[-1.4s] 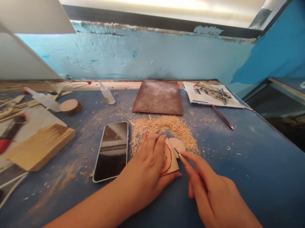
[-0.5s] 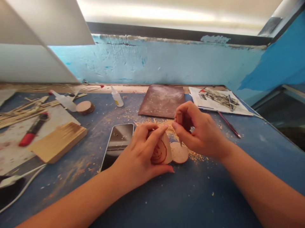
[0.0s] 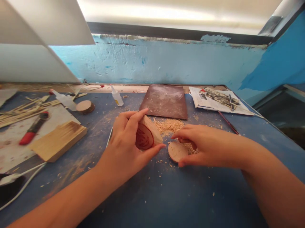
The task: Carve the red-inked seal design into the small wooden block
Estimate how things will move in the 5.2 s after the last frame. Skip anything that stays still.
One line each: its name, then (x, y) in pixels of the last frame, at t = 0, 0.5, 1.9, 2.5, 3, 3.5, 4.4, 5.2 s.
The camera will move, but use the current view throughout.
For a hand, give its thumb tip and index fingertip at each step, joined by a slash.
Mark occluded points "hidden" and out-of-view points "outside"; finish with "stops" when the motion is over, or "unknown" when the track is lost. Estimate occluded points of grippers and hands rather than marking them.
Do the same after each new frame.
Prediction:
small wooden block with red seal design: (148, 134) (137, 127) (151, 152) (150, 153) (149, 152) (150, 152) hidden (150, 150)
carving knife with wooden handle: hidden hidden (169, 149) (172, 151) (148, 157) (161, 148) (158, 155) (161, 152)
plain round wooden disc: (178, 152) (170, 134) (167, 160) stops
left hand: (159, 143)/(150, 111) (153, 135)/(137, 101) (159, 163)/(159, 141) (157, 166)/(151, 158) (158, 166)/(150, 158) (159, 164)/(151, 158) unknown
right hand: (180, 155)/(175, 145) (179, 142)/(166, 135) (183, 119)/(188, 141) (181, 116)/(184, 128) (189, 31)/(195, 122) (170, 89)/(181, 124) (184, 81)/(199, 132) (172, 92)/(190, 133)

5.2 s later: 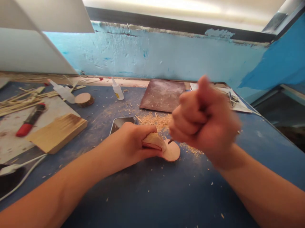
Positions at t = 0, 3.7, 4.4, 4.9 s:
carving knife with wooden handle: (172, 140) (165, 138) (164, 137) (166, 140)
right hand: (186, 81)/(199, 123) (181, 60)/(205, 126) (171, 68)/(196, 133) (188, 65)/(204, 130)

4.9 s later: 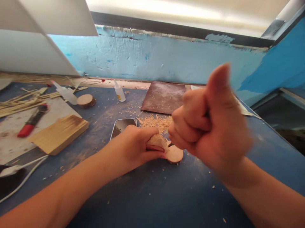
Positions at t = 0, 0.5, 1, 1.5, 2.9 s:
right hand: (193, 72)/(208, 135) (192, 74)/(199, 135) (189, 80)/(197, 135) (187, 80)/(194, 125) (178, 90)/(188, 119)

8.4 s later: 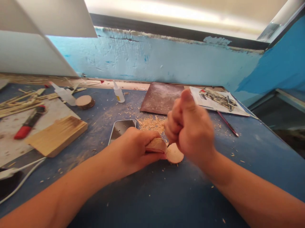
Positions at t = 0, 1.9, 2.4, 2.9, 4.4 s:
small wooden block with red seal design: hidden (156, 143) (155, 143) (154, 140) (149, 135)
right hand: (189, 84)/(187, 124) (187, 90)/(183, 125) (184, 91)/(182, 124) (179, 95)/(179, 125) unknown

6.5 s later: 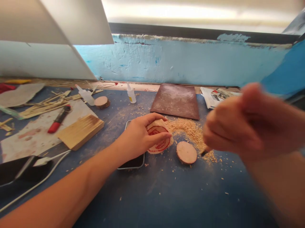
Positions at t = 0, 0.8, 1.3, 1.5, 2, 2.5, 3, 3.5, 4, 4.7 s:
small wooden block with red seal design: (159, 136) (163, 147) (163, 147) (163, 144) (165, 142) (166, 144) (165, 143) (167, 143) (168, 145) (169, 146)
carving knife with wooden handle: hidden (189, 143) (181, 146) (182, 143) (182, 144) (182, 145) (180, 148) (184, 142) (185, 141) (184, 148)
left hand: (173, 135)/(166, 123) (176, 136)/(171, 131) (173, 134)/(171, 133) (173, 142)/(172, 131) (172, 164)/(166, 129) (176, 165)/(172, 129) (176, 163)/(173, 131) (177, 164)/(171, 129) (177, 163)/(171, 130) (177, 163)/(171, 131)

